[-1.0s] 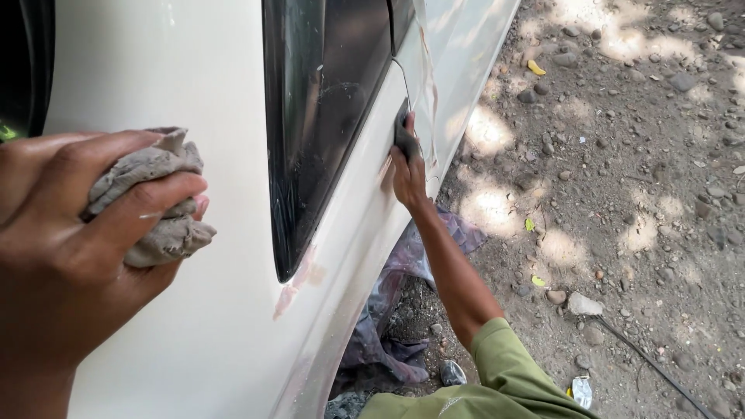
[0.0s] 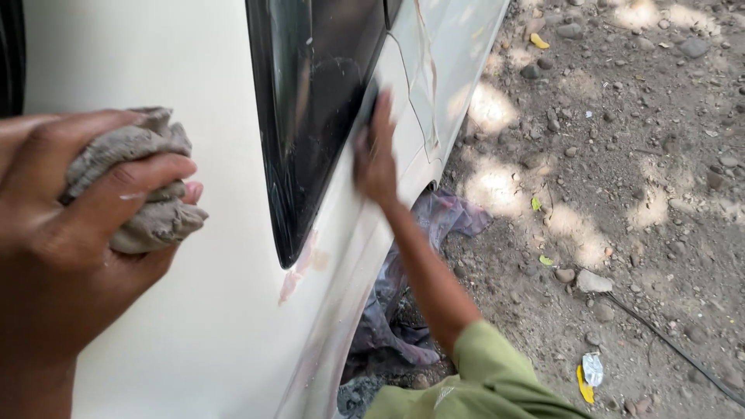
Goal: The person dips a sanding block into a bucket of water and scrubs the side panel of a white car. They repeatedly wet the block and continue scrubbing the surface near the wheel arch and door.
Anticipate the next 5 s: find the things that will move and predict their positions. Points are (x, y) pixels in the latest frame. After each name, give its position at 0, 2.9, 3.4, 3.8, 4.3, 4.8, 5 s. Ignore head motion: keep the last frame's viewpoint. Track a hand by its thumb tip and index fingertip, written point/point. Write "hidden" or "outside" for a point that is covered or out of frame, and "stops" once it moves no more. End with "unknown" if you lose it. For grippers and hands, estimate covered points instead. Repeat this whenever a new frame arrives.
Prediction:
dark grey sandpaper block: (367, 116) (325, 226) (347, 193) (335, 213) (326, 214) (375, 136) (405, 111)
crumpled grey rag: (137, 180) (203, 130) (199, 126) (195, 122) (190, 117) (203, 168) (151, 198)
left hand: (189, 193)/(182, 165) (97, 143)/(107, 119) unknown
right hand: (368, 126)/(389, 89) (320, 231)/(339, 189) (342, 198)/(361, 157) (336, 214)/(358, 171) (316, 236)/(339, 188) (364, 154)/(388, 117) (404, 129)/(412, 116)

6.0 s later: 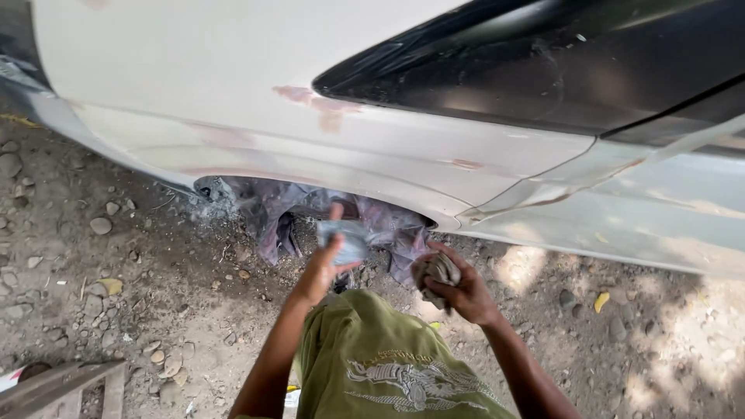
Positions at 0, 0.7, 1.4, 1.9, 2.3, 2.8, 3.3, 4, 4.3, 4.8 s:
dark grey sandpaper block: (343, 241) (259, 145) (384, 119) (350, 106) (316, 102) (280, 101) (382, 121) (293, 96) (297, 107) (363, 118)
crumpled grey rag: (439, 277) (340, 132) (506, 115) (521, 109) (517, 109) (513, 108) (507, 102) (512, 105) (514, 114) (460, 235)
left hand: (337, 238)/(344, 213) (275, 141)/(227, 138) (398, 109)/(346, 110) (360, 89)/(314, 105) (344, 89)/(297, 101) (308, 92)/(268, 102) (374, 105)/(326, 111) (317, 90)/(271, 97) (320, 88)/(274, 97) (343, 97)/(305, 103)
right hand: (427, 284)/(425, 258) (321, 136)/(337, 143) (466, 127)/(486, 121) (482, 122)/(500, 115) (479, 116)/(496, 109) (476, 118)/(493, 111) (471, 112)/(489, 107) (474, 117)/(491, 108) (477, 123)/(492, 114) (443, 244)/(450, 238)

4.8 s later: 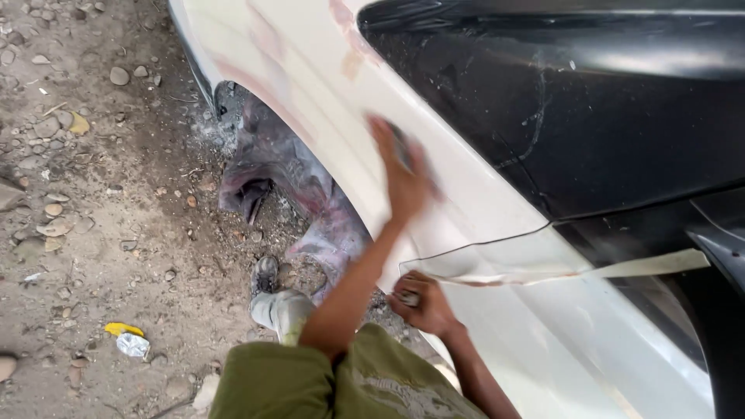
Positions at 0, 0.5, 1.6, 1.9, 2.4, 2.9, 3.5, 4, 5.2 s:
dark grey sandpaper block: (400, 147) (428, 157) (370, 109) (341, 83) (301, 56) (306, 64) (267, 6) (399, 118) (434, 146)
crumpled grey rag: (409, 298) (391, 287) (370, 254) (356, 236) (333, 207) (333, 208) (334, 210) stops
left hand: (396, 118)/(363, 101) (431, 135)/(389, 108) (374, 92)/(334, 78) (334, 56)/(296, 44) (294, 30)/(265, 24) (300, 39)/(265, 26) (289, 18)/(263, 9) (405, 106)/(359, 76) (446, 163)/(427, 120)
right hand: (390, 295)/(399, 294) (379, 293)/(385, 285) (355, 262)/(361, 258) (339, 238)/(350, 235) (317, 213)/(322, 207) (311, 209)/(322, 208) (315, 213)/(326, 214) (322, 219)/(329, 213) (324, 227)/(333, 221)

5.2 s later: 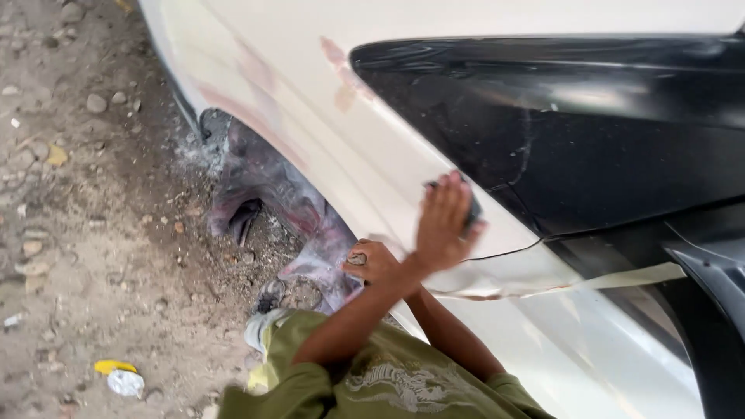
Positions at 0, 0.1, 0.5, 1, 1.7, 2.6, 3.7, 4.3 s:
dark grey sandpaper block: (464, 203) (398, 160) (393, 162) (341, 94) (289, 63) (184, 2) outside outside
crumpled grey rag: (356, 261) (372, 270) (494, 270) (485, 257) (427, 195) (379, 182) hidden outside
left hand: (475, 217)/(458, 181) (410, 159)/(380, 130) (389, 146)/(358, 121) (380, 114)/(341, 93) (301, 57)/(268, 44) outside outside outside
right hand: (348, 274)/(356, 266) (356, 279)/(359, 268) (461, 267)/(469, 259) (458, 246)/(465, 241) (404, 185)/(411, 179) (369, 164)/(379, 167) outside outside

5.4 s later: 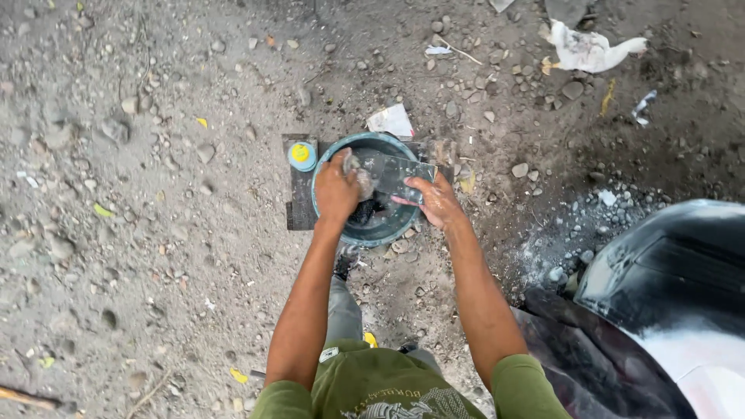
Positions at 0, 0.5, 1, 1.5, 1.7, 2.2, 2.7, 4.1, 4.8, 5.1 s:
dark grey sandpaper block: (403, 178) (389, 175) (475, 271) (572, 380) outside outside outside outside outside outside
crumpled grey rag: (357, 177) (359, 171) (445, 242) (537, 317) (560, 387) outside hidden outside outside outside
left hand: (351, 170)/(346, 151) (376, 161)/(375, 163) (396, 186)/(394, 203) (538, 307)/(533, 313) (594, 393)/(581, 372) outside outside outside outside outside
right hand: (404, 183)/(405, 174) (376, 178)/(379, 163) (409, 206)/(402, 200) (545, 321)/(548, 312) outside outside outside outside outside outside

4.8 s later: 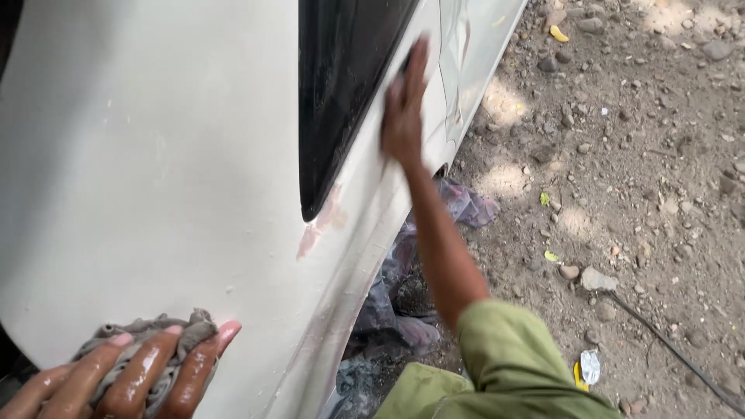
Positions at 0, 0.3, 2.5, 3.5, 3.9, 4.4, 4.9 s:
dark grey sandpaper block: (398, 87) (410, 80) (437, 129) (438, 102) (446, 108) (442, 118) (454, 72)
crumpled grey rag: (151, 355) (153, 357) (171, 344) (203, 347) (202, 343) (211, 336) (223, 319)
left hand: (179, 390)/(201, 355) (201, 385)/(208, 350) (213, 336)/(190, 308) (232, 347)/(218, 321) (232, 340)/(220, 317) (246, 336)/(238, 305) (253, 328)/(244, 300)
right hand: (396, 83)/(421, 41) (405, 88)/(424, 42) (441, 114)/(443, 100) (439, 62)/(442, 72) (439, 73)/(442, 83) (436, 90)/(444, 99) (445, 51)/(456, 60)

